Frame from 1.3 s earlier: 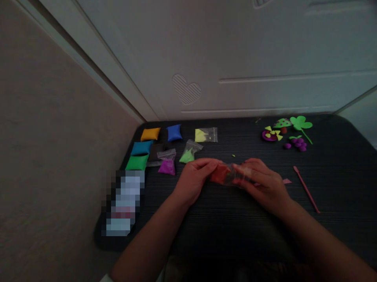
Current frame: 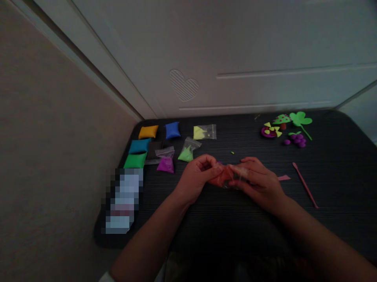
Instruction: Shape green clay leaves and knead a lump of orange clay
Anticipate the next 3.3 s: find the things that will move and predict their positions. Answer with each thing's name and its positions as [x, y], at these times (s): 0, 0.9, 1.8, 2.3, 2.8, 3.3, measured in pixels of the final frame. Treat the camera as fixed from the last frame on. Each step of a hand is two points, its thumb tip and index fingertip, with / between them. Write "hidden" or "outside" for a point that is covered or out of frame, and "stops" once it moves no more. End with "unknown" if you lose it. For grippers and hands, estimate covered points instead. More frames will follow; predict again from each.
orange clay lump: [223, 175] [226, 171] [231, 176] [238, 174] [256, 161] [254, 156]
clear zip bag with orange clay residue: [230, 176] [233, 173] [230, 174] [231, 175] [226, 160] [204, 140]
left hand: [223, 168]/[218, 168] [223, 166]/[220, 166] [228, 174]/[226, 172] [231, 179]/[228, 172] [212, 159]/[209, 155] [194, 146]/[190, 138]
right hand: [235, 183]/[228, 167] [238, 181]/[233, 165] [235, 183]/[228, 170] [234, 182]/[229, 178] [251, 167]/[250, 166] [265, 151]/[256, 140]

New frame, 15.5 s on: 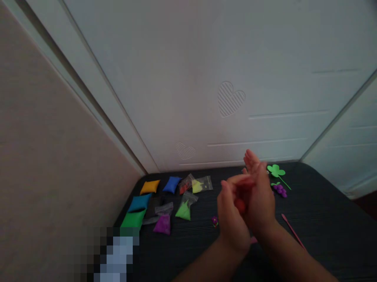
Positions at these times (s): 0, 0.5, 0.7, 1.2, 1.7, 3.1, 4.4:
orange clay lump: [240, 205] [212, 190] [220, 187] [238, 183] [242, 188] [238, 178] [237, 183]
left hand: [224, 181]/[248, 177] [179, 166]/[202, 152] [192, 162]/[206, 149] [234, 180]/[237, 163] [233, 185]/[243, 164] [230, 173]/[231, 156] [240, 191]/[234, 163]
right hand: [264, 168]/[250, 151] [214, 202]/[209, 182] [220, 195]/[215, 180] [236, 195]/[233, 172] [238, 197]/[234, 183] [243, 187]/[238, 169] [239, 191]/[231, 180]

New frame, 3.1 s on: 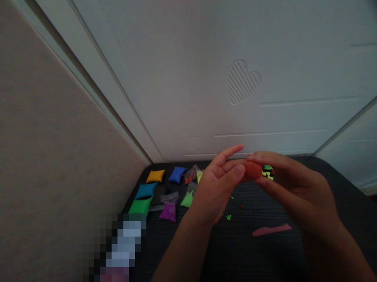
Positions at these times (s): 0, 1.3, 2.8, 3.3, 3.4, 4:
orange clay lump: [252, 171] [250, 177] [252, 177] [250, 175] [249, 176] [252, 179]
left hand: [243, 165]/[243, 146] [254, 185]/[246, 154] [258, 189]/[247, 153] [252, 182]/[240, 147] [251, 181]/[242, 150] [257, 186]/[246, 153]
right hand: [257, 181]/[253, 161] [251, 186]/[243, 172] [250, 188]/[244, 164] [254, 183]/[246, 164] [252, 185]/[243, 167] [251, 187]/[240, 171]

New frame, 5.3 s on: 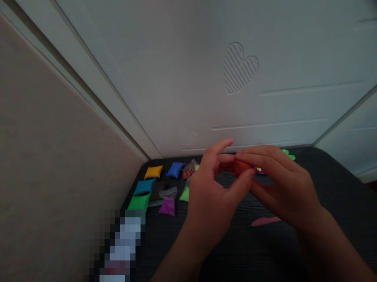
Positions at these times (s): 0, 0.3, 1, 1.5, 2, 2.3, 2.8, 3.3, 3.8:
orange clay lump: [243, 167] [243, 165] [240, 165] [242, 164] [244, 158] [244, 162] [247, 166] [251, 169] [255, 178]
left hand: [254, 175]/[233, 141] [251, 172]/[232, 141] [241, 164]/[233, 144] [241, 159]/[236, 144] [239, 157]/[240, 141] [241, 159]/[245, 144] [245, 162]/[247, 148] [244, 162]/[254, 152] [250, 171]/[255, 153]
right hand: [244, 176]/[235, 161] [244, 175]/[236, 160] [242, 176]/[236, 157] [241, 176]/[235, 157] [243, 172]/[236, 153] [245, 172]/[242, 146] [250, 172]/[244, 156] [251, 173]/[246, 158] [252, 184]/[247, 167]

